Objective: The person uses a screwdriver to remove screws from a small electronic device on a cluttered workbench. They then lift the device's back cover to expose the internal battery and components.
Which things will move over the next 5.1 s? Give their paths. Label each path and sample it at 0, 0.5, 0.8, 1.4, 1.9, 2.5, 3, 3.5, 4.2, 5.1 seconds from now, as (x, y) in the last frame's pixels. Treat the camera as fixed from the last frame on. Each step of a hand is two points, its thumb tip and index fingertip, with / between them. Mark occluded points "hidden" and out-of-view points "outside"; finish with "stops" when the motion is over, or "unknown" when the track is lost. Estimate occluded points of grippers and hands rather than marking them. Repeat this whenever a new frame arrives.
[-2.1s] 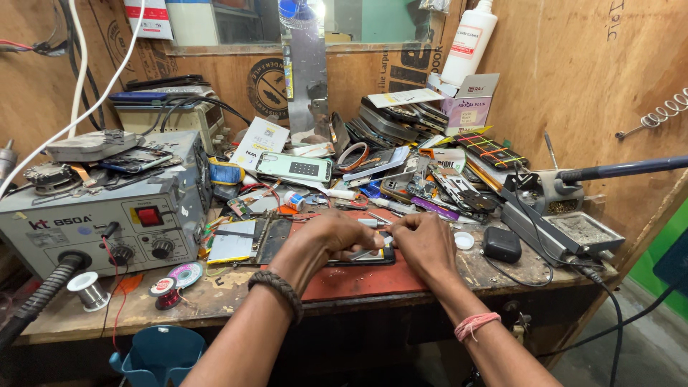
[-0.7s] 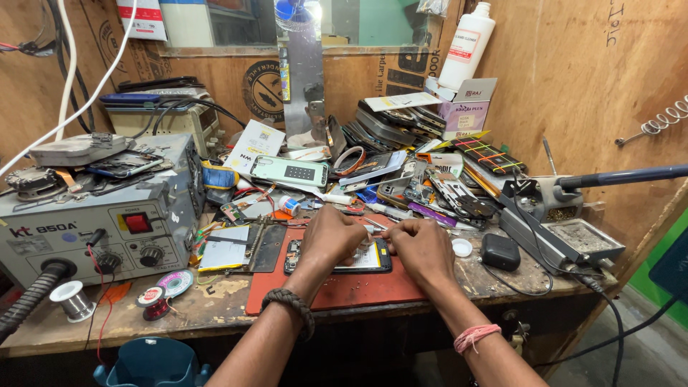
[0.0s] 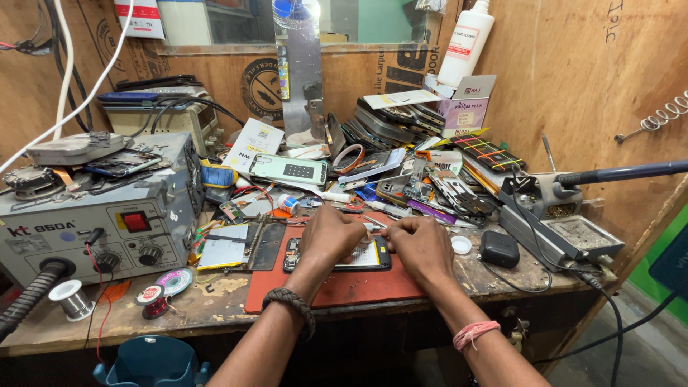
opened smartphone with orange and white battery: (338, 255) (338, 255) (338, 255) (338, 254) (337, 253) (338, 255) (341, 255) (342, 247) (336, 242) (331, 239)
small black phone module with yellow tab: (383, 252) (384, 251) (384, 251) (383, 247) (385, 243) (398, 233) (425, 222) hidden hidden hidden
left hand: (361, 231)/(360, 241) (360, 231)/(359, 241) (361, 231)/(358, 244) (372, 236)/(359, 234) (360, 217)/(357, 222) (338, 230)/(335, 224) (352, 281)/(345, 242) (355, 279)/(351, 218) (344, 238)/(327, 221) (344, 235)/(324, 219)
right hand: (393, 229)/(386, 234) (394, 229)/(387, 236) (393, 229)/(386, 236) (396, 236)/(388, 237) (396, 228)/(386, 233) (404, 210)/(404, 215) (407, 216)/(417, 217) (387, 229)/(389, 222) (384, 234)/(382, 212) (389, 228)/(382, 227)

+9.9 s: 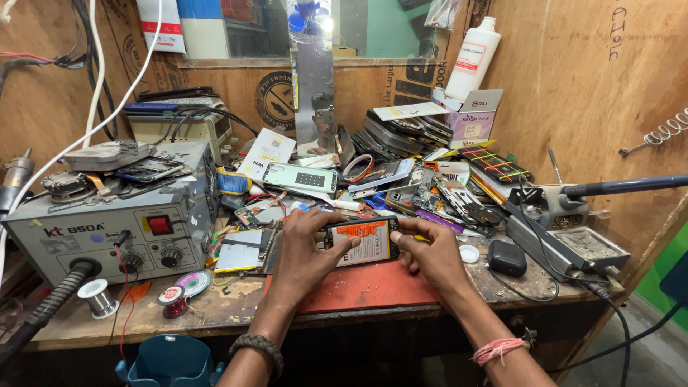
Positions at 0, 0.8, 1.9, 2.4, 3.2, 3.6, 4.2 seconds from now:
opened smartphone with orange and white battery: (349, 243) (350, 244) (348, 247) (337, 233) (343, 249) (343, 253) (346, 262)
left hand: (356, 242)/(342, 222) (357, 242)/(343, 221) (341, 232)/(341, 225) (321, 219)/(321, 211) (333, 232)/(337, 221) (339, 242)/(337, 231) (343, 245)/(337, 244)
right hand: (394, 236)/(392, 223) (394, 234)/(388, 231) (392, 247)/(383, 237) (402, 244)/(406, 236) (409, 240)/(409, 237) (404, 227)/(405, 214) (395, 247)/(392, 238)

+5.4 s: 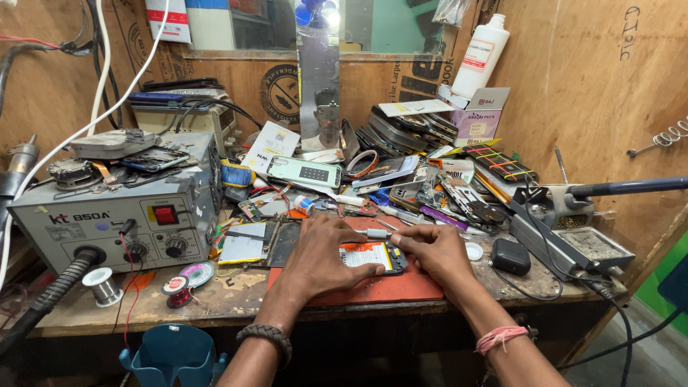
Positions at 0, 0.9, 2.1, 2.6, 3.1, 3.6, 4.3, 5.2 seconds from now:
opened smartphone with orange and white battery: (351, 259) (350, 259) (350, 257) (350, 257) (350, 244) stops
left hand: (376, 273)/(360, 243) (374, 272)/(360, 242) (374, 279)/(364, 238) (373, 279)/(362, 237) (377, 264)/(369, 218) (388, 228)/(372, 217) stops
right hand: (394, 240)/(393, 238) (394, 257)/(390, 240) (392, 252)/(393, 240) (393, 249)/(395, 239) (395, 236)/(399, 237) (395, 244)/(393, 233) (391, 248)/(399, 237) (396, 243)/(397, 242)

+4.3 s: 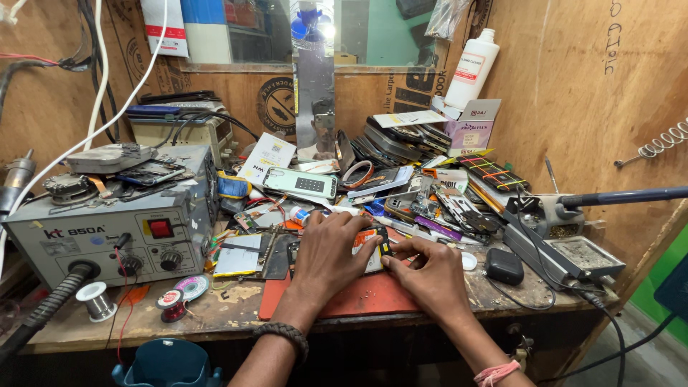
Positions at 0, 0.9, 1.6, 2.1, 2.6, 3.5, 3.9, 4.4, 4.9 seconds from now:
left hand: (379, 241)/(368, 226) (379, 241)/(367, 228) (382, 239)/(368, 227) (382, 237)/(369, 228) (386, 244)/(375, 228) (386, 239)/(373, 227) (386, 235)/(373, 225) (386, 238)/(375, 229) (383, 246)/(382, 218)
right hand: (386, 261)/(394, 249) (391, 255)/(393, 255) (392, 255)/(389, 233) (391, 258)/(391, 240) (390, 260)/(385, 247) (389, 263)/(386, 232) (389, 262)/(384, 236) (390, 262)/(382, 243) (388, 260)/(391, 252)

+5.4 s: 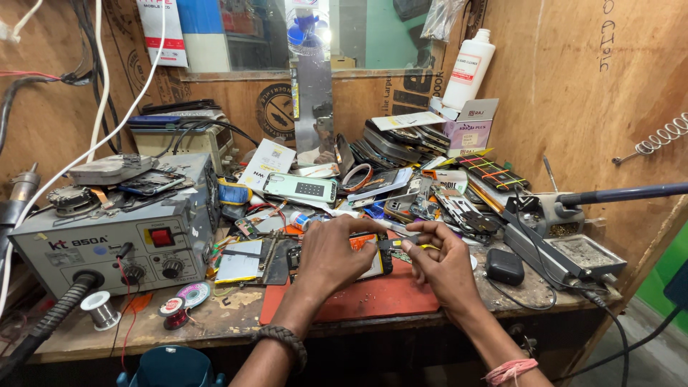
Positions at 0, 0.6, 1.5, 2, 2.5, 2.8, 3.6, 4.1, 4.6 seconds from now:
small black phone module with yellow tab: (423, 247) (387, 249) (389, 252) stops
left hand: (371, 245)/(381, 229) (373, 257)/(380, 248) (377, 253)/(373, 221) (380, 256)/(375, 228) (387, 245)/(376, 229) (385, 245)/(376, 231) (390, 238)/(382, 234) (392, 241)/(383, 233) (396, 254)/(385, 238)
right hand: (405, 246)/(407, 231) (389, 261)/(396, 250) (399, 253)/(396, 243) (397, 256)/(396, 250) (394, 256)/(393, 246) (392, 257)/(384, 249) stops

